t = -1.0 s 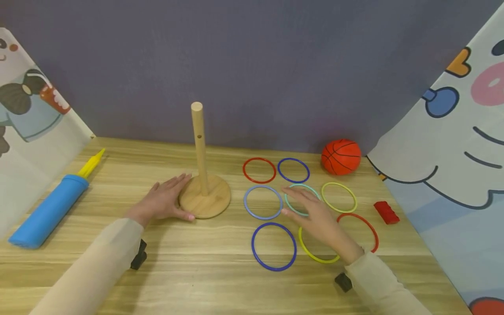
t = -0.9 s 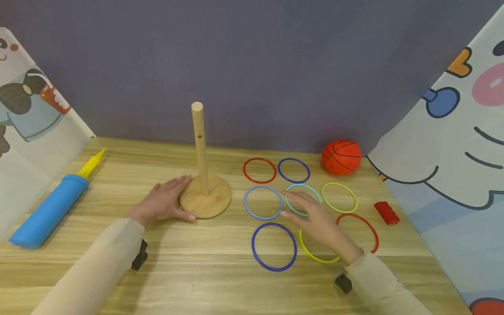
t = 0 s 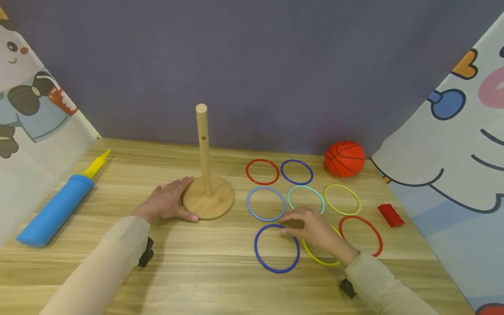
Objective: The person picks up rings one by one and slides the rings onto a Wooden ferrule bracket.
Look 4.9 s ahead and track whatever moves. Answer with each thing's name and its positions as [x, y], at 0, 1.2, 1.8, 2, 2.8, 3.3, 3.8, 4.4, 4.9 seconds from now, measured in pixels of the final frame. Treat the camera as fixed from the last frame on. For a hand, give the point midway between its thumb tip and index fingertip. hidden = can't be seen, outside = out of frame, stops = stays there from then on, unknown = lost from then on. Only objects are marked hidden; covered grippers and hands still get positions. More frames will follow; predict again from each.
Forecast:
large dark blue ring: [277, 249] [277, 251] [276, 249] [276, 249] [270, 222] [257, 190] [229, 143] [214, 116] [212, 150]
right hand: [282, 229] [279, 230] [276, 228] [276, 227] [277, 200] [267, 165] [243, 115] [230, 93] [223, 130]

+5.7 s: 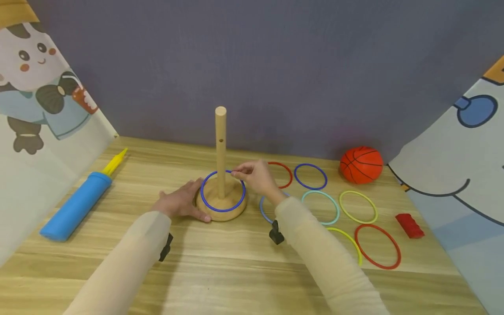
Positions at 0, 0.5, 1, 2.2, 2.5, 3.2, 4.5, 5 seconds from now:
right hand: [233, 175] [233, 180] [230, 182] [251, 188] [271, 189] [328, 204] [338, 234] [341, 234]

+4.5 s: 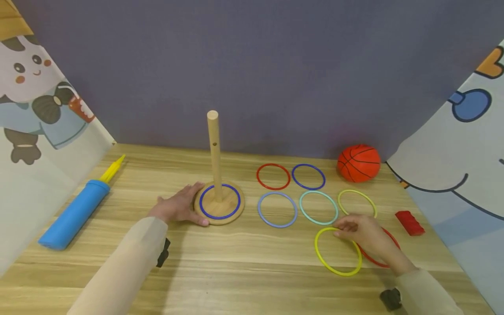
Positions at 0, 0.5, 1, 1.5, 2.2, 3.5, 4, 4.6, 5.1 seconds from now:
large yellow ring: [338, 251] [339, 252] [335, 249] [329, 244] [304, 224] [231, 132] [220, 142] [220, 178] [222, 194]
right hand: [337, 233] [339, 234] [340, 230] [337, 224] [311, 200] [250, 107] [237, 122] [231, 158] [233, 176]

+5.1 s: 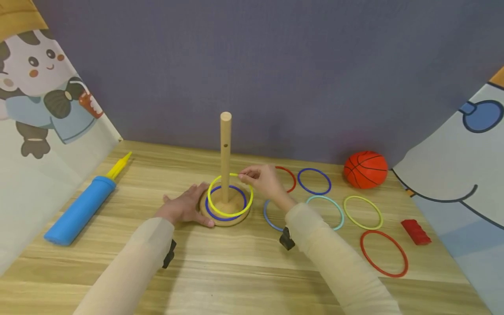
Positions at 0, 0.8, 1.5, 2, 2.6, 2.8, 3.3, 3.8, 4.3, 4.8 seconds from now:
right hand: [240, 178] [235, 185] [235, 188] [241, 183] [261, 182] [271, 184] [309, 192] [361, 202] [397, 223] [397, 239]

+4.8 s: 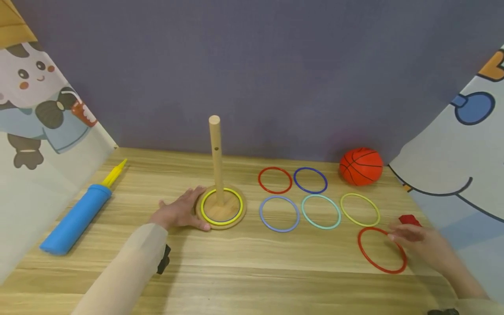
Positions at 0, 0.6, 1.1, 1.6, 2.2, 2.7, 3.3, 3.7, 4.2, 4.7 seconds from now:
large red ring: [382, 250] [382, 250] [381, 256] [374, 254] [364, 239] [340, 218] [310, 197] [286, 175] [254, 138] [224, 126]
right hand: [394, 236] [389, 238] [390, 241] [387, 239] [377, 222] [353, 200] [321, 175] [299, 151] [271, 113] [241, 103]

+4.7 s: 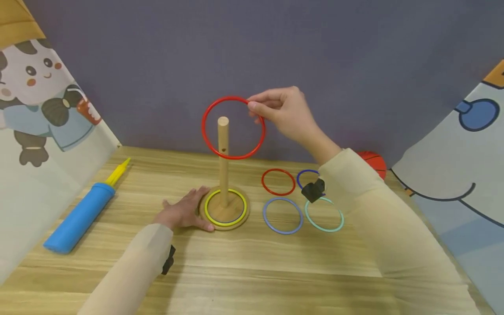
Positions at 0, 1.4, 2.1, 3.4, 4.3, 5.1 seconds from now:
large red ring: [233, 128] [229, 188] [227, 201] stops
right hand: [249, 104] [239, 170] [236, 185] [236, 191] stops

